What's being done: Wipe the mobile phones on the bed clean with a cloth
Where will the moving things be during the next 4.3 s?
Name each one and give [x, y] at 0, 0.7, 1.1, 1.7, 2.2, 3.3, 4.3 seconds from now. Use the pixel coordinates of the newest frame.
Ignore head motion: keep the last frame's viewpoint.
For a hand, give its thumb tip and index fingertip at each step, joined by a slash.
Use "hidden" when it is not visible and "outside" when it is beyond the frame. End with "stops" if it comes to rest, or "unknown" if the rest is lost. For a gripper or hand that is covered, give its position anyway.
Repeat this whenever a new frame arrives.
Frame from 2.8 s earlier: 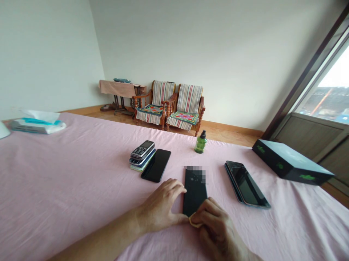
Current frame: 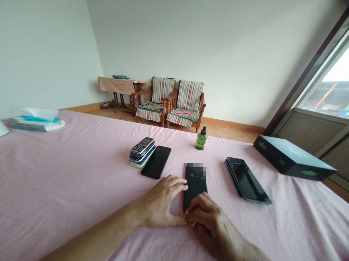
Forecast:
small yellow cloth: [190, 218] [229, 214] [189, 215] [211, 211] [190, 212] [197, 196] [187, 208]
left hand: [187, 228]/[192, 191] [185, 224]/[191, 191] [186, 224]/[192, 190] [185, 219]/[192, 191] [183, 216]/[191, 191] [184, 217]/[192, 190] [187, 216]/[183, 196]
right hand: [198, 220]/[188, 229] [223, 214]/[212, 223] [196, 218]/[189, 227] [213, 209]/[207, 221] [194, 222]/[192, 233] [204, 200]/[190, 202] [196, 209]/[181, 211]

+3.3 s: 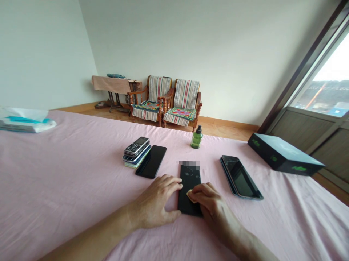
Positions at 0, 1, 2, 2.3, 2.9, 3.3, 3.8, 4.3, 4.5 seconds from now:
black smartphone: [191, 188] [191, 188] [191, 188] [191, 187] [190, 182] [188, 180] [192, 183] stops
small yellow cloth: [191, 195] [181, 207] [200, 204] [204, 204] [201, 207] [198, 207] [215, 185] [218, 172] [218, 179]
left hand: [178, 216]/[187, 189] [181, 215]/[177, 196] [185, 210]/[188, 194] [183, 206]/[188, 193] [186, 195]/[187, 179] [178, 187]/[182, 175] [178, 191]/[184, 188] stops
right hand: [199, 198]/[185, 201] [190, 207]/[175, 210] [200, 200]/[192, 201] [200, 192]/[197, 196] [200, 192]/[196, 198] [196, 193]/[191, 197] [220, 178]/[213, 173] [221, 176]/[213, 166] [219, 176]/[212, 166]

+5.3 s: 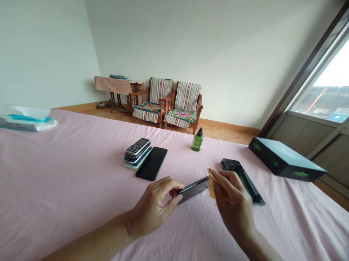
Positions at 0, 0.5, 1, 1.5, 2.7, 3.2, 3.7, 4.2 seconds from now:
black smartphone: [194, 189] [195, 188] [196, 186] [197, 188] [196, 188] [194, 188] [198, 180] [195, 187]
small yellow cloth: [212, 184] [203, 185] [187, 192] [178, 198] [217, 186] [215, 191] [230, 185] [208, 197]
left hand: [179, 196]/[185, 192] [182, 196]/[185, 193] [185, 199]/[182, 202] [185, 199]/[184, 203] [181, 199]/[181, 203] [180, 197]/[179, 201] [178, 190]/[183, 189] [187, 195]/[192, 181]
right hand: [216, 183]/[208, 171] [209, 186]/[199, 174] [195, 200]/[183, 184] [185, 213]/[173, 194] [219, 174]/[216, 168] [211, 176]/[210, 183] [229, 172]/[224, 169] [213, 201]/[204, 186]

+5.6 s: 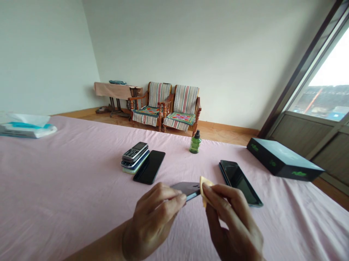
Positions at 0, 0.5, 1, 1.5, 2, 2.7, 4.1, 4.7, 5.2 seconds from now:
black smartphone: [187, 190] [187, 189] [188, 181] [184, 176] [186, 175] [186, 180] [195, 182] [198, 182] [189, 181]
small yellow cloth: [205, 189] [208, 189] [214, 185] [201, 167] [197, 186] [209, 186] [178, 185] [179, 187] [212, 181]
left hand: [178, 206]/[188, 201] [174, 201]/[185, 198] [180, 176]/[185, 173] [181, 169]/[185, 167] [177, 166]/[180, 164] [174, 178]/[175, 177] [173, 184]/[173, 186] [174, 186]/[178, 185] [171, 176]/[174, 176]
right hand: [210, 208]/[199, 192] [215, 196]/[207, 183] [222, 186]/[213, 173] [204, 167]/[196, 154] [197, 174]/[193, 183] [211, 179]/[207, 189] [181, 192]/[173, 179] [182, 193]/[172, 184] [213, 180]/[206, 175]

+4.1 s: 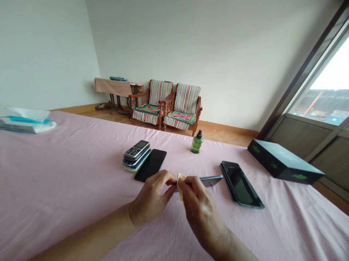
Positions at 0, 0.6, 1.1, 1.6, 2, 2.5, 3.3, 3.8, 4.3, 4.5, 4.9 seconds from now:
black smartphone: [198, 183] [201, 182] [192, 181] [203, 186] [195, 182] [193, 177] [193, 177] [193, 174] [194, 176] [194, 181] [188, 185]
small yellow cloth: [181, 186] [181, 187] [214, 182] [179, 179] [194, 179] [218, 189] [216, 190] [217, 193] [220, 188] [216, 187] [208, 195]
left hand: [176, 184]/[176, 186] [177, 186]/[181, 185] [173, 176]/[177, 176] [178, 179]/[179, 181] [175, 178]/[177, 178] [172, 172]/[174, 172] [171, 171]/[173, 171] [169, 169]/[172, 167] [172, 175]/[178, 171] [182, 188]/[192, 179] [183, 198]/[196, 191]
right hand: [183, 192]/[175, 179] [185, 194]/[175, 184] [216, 181]/[209, 176] [183, 191]/[174, 181] [196, 191]/[189, 180] [221, 178]/[217, 175] [217, 180]/[213, 183] [217, 180]/[214, 185] [224, 182]/[215, 176] [218, 191]/[211, 177] [216, 197]/[207, 185]

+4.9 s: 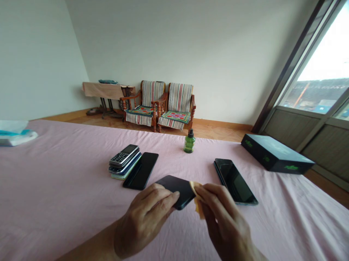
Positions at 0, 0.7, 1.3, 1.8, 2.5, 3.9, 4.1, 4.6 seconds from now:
small yellow cloth: [197, 199] [197, 197] [199, 194] [200, 193] [193, 199] [200, 197] [199, 198] [200, 203]
right hand: [206, 201]/[196, 189] [204, 203]/[194, 194] [206, 199]/[196, 189] [207, 197]/[197, 187] [201, 209]/[190, 203] [205, 199]/[196, 193] [205, 200]/[196, 194] [207, 200]/[200, 195]

